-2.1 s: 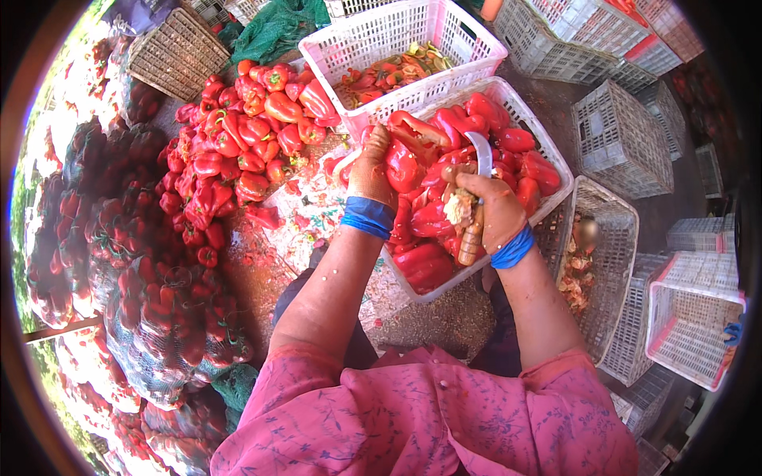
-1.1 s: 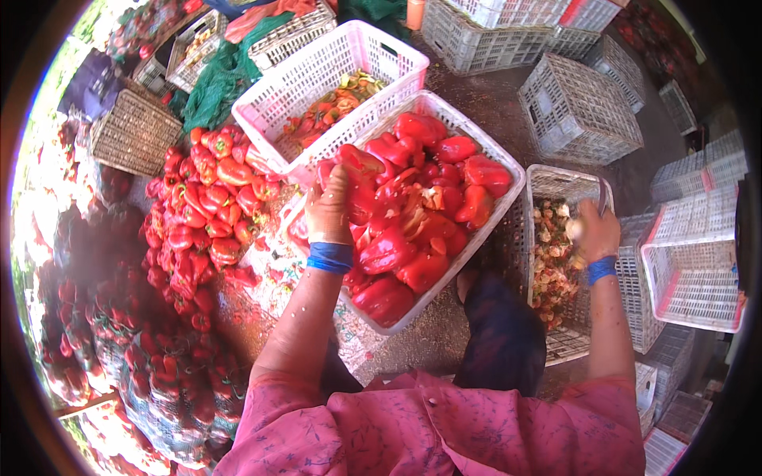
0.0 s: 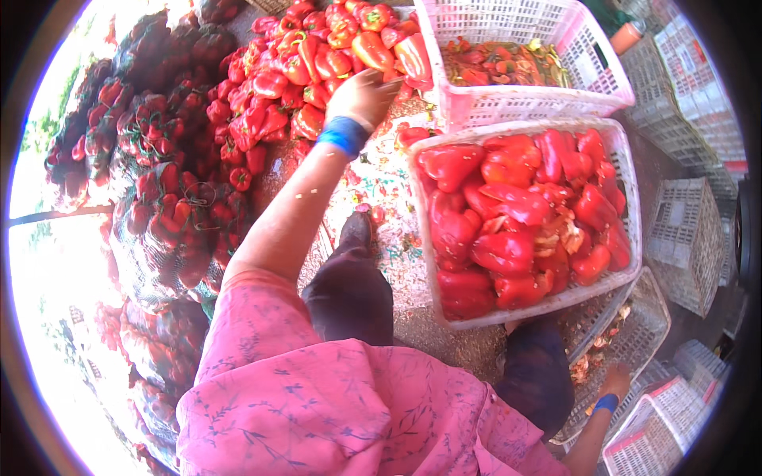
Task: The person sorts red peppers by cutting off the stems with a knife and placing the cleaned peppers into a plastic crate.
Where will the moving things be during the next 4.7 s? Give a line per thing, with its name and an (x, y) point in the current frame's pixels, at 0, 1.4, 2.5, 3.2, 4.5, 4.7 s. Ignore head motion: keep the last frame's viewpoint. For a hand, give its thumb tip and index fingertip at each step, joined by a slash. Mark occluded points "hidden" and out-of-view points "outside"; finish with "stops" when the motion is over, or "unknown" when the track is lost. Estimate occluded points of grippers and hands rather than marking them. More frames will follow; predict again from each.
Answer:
curved knife with wooden handle: hidden (497, 211) (513, 214) (557, 234) (559, 227) (537, 225)
red bell pepper: hidden (446, 174) (496, 162) (523, 209) (534, 212) (522, 210)
left hand: (403, 99)/(393, 89) (457, 198)/(442, 135) (508, 178)/(480, 124) (521, 222)/(527, 195) (530, 225)/(516, 186) (519, 225)/(515, 203)
right hand: (616, 360)/(620, 365) (482, 221)/(470, 235) (498, 216)/(500, 230) (535, 225)/(526, 218) (544, 227)/(550, 217) (528, 232)/(557, 202)

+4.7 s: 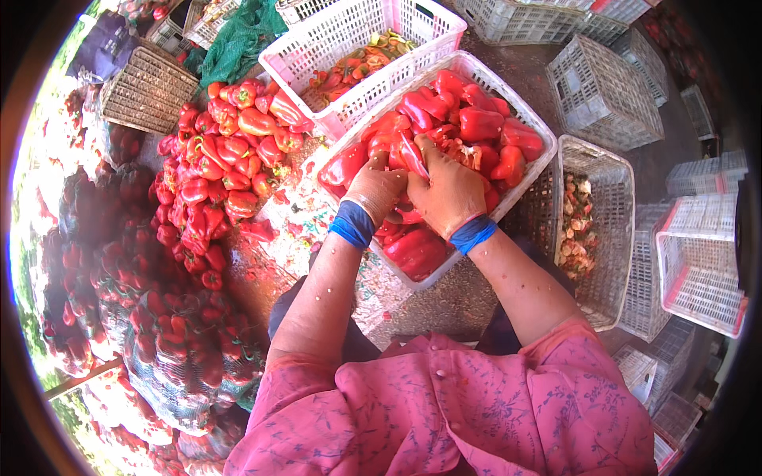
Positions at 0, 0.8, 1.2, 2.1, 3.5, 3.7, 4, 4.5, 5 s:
curved knife with wooden handle: (418, 162) (416, 169) (424, 165) (409, 179) (513, 170) (590, 163) (607, 213) (610, 253) (609, 280)
red bell pepper: (405, 161) (404, 169) (402, 176) (381, 187) (430, 164) (439, 113) (458, 69) (464, 75) hidden
pepper core with green stem: hidden hidden hidden (395, 186) (501, 145) (578, 140) hidden hidden hidden
left hand: (411, 173)/(403, 161) (410, 182)/(404, 169) (410, 190)/(398, 179) (373, 162)/(392, 175) (425, 154)/(437, 145) (446, 128)/(446, 107) (468, 93)/(464, 63) (475, 86)/(480, 78) (442, 63)/(437, 61)
right hand: (414, 171)/(423, 137) (413, 192)/(413, 147) (415, 190)/(405, 167) (394, 199)/(399, 163) (526, 123)/(494, 138) (601, 130)/(571, 135) (618, 193)/(599, 194) (613, 226)/(614, 228) (627, 236)/(623, 231)

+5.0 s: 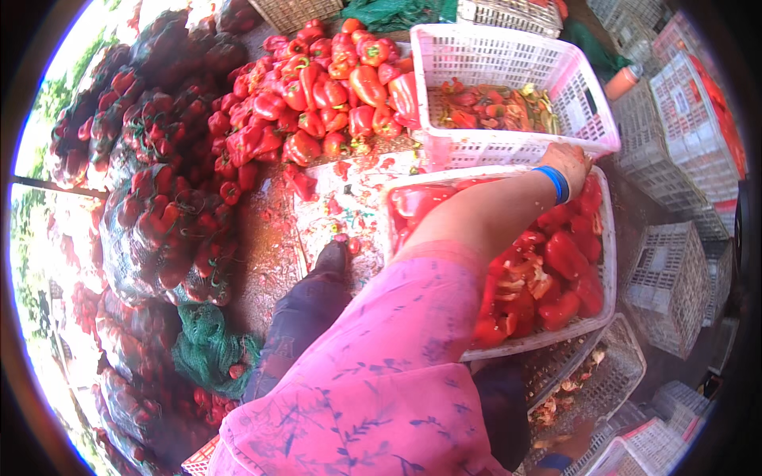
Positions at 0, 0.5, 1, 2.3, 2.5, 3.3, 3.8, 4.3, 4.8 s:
curved knife with wooden handle: (554, 443) (584, 368) (532, 311) (517, 275) (523, 302) (613, 404) (600, 403) (510, 232) (547, 192)
broken red pepper: (299, 182) (286, 176) (327, 183) (496, 252) (505, 294) (643, 374) hidden hidden hidden
left hand: (576, 168)/(573, 161) (314, 179)/(293, 179) (324, 197)/(319, 195) (485, 261)/(489, 245) (482, 284)/(489, 270) (581, 221)/(583, 219) (485, 116)/(482, 112) (471, 246)/(486, 212) (506, 191)/(499, 185)
right hand: (595, 420)/(596, 412) (627, 335)/(613, 328) (563, 269)/(545, 263) (483, 274)/(494, 258) (498, 289)/(500, 270) (642, 383)/(642, 362) (602, 399)/(612, 394) (517, 256)/(520, 225) (526, 199)/(536, 195)

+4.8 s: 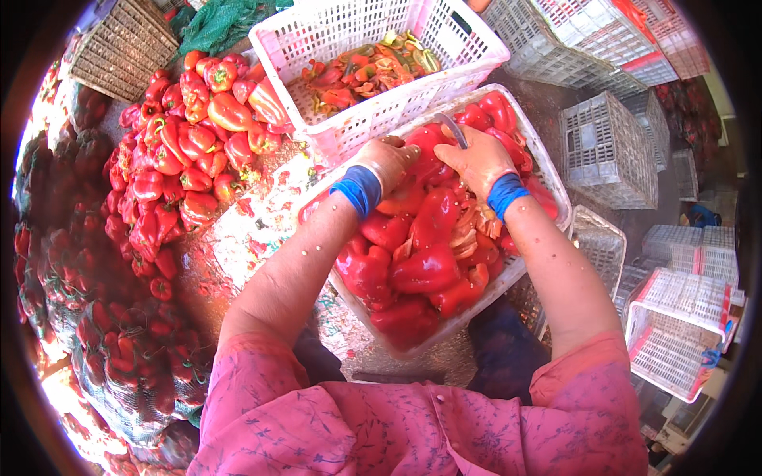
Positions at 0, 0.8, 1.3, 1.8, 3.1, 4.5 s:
curved knife with wooden handle: (457, 133) (440, 149) hidden hidden hidden (610, 243)
small red pepper: (224, 187) (224, 187) (225, 182) (243, 189) (433, 276) (401, 224)
left hand: (415, 152)/(404, 147) (259, 160)/(257, 161) (228, 193)/(225, 176) (245, 186)/(243, 179) (460, 300)/(448, 228) (409, 237)/(407, 221)
right hand: (439, 151)/(447, 140) (427, 164)/(436, 130) (432, 163)/(445, 131) (433, 166)/(441, 133) (446, 253)/(435, 242) (615, 216)/(603, 220)

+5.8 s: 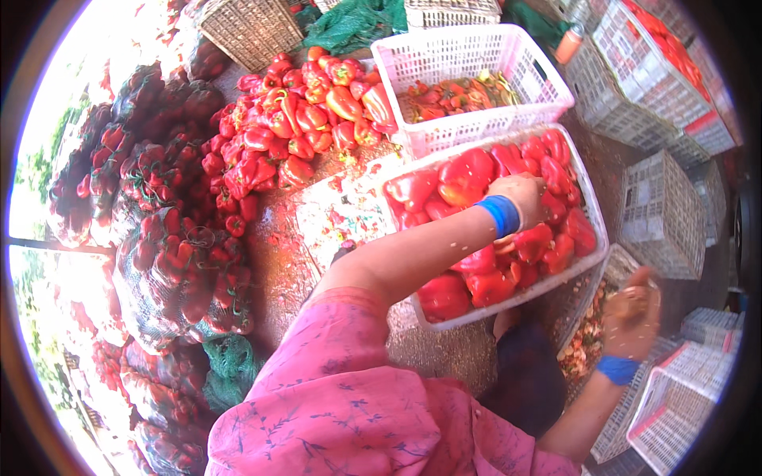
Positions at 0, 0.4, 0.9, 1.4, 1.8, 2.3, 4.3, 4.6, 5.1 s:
curved knife with wooden handle: hidden (565, 282) (548, 248) (533, 250) (485, 202) (467, 236) hidden (507, 267) (520, 241)
large red bell pepper: (379, 105) (379, 105) (384, 102) (369, 110) (409, 158) (457, 179) (468, 205) (493, 227) (492, 216)
left hand: (546, 216)/(535, 197) (390, 121)/(377, 119) (393, 99)/(368, 100) (373, 126)/(361, 98) (413, 213)/(395, 116) (457, 210)/(443, 151) (473, 227)/(463, 185) (473, 250)/(479, 198) (488, 247)/(491, 182)
right hand: (650, 290)/(641, 270) (584, 253)/(568, 243) (566, 217)/(549, 212) (545, 219)/(526, 226) (468, 207)/(452, 222) (455, 242)/(451, 260) (494, 202)/(493, 204) (502, 220)/(504, 203) (518, 205)/(500, 215)

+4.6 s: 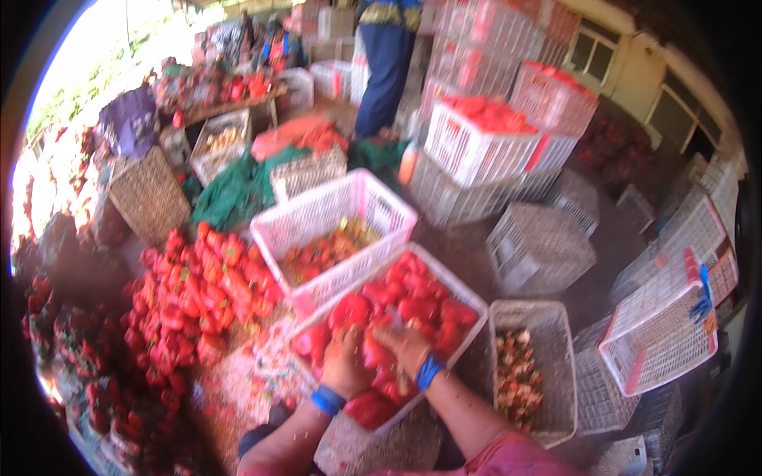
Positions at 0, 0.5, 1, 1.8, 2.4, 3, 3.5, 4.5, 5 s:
curved knife with wooden handle: (401, 367) (394, 345) (398, 364) (396, 365) (391, 361) (386, 357) (379, 334) (422, 331) (441, 329)
large red bell pepper: (376, 345) (368, 338) (377, 352) (378, 341) (367, 343) (361, 346) (364, 342) (381, 335) (425, 293)
left hand: (370, 367)/(357, 330) (378, 359)/(359, 317) (385, 381)/(374, 324) (386, 364)/(363, 320) (380, 356)/(355, 330) (365, 360)/(355, 328) (358, 361)/(353, 330) (379, 374)/(397, 357) (342, 342)/(341, 320)
right hand: (380, 337)/(379, 326) (379, 324)/(374, 335) (390, 334)/(377, 341) (384, 325)/(379, 332) (364, 337)/(372, 346) (367, 335)/(369, 348) (368, 346)/(371, 349) (394, 331)/(400, 331) (458, 281)/(442, 289)

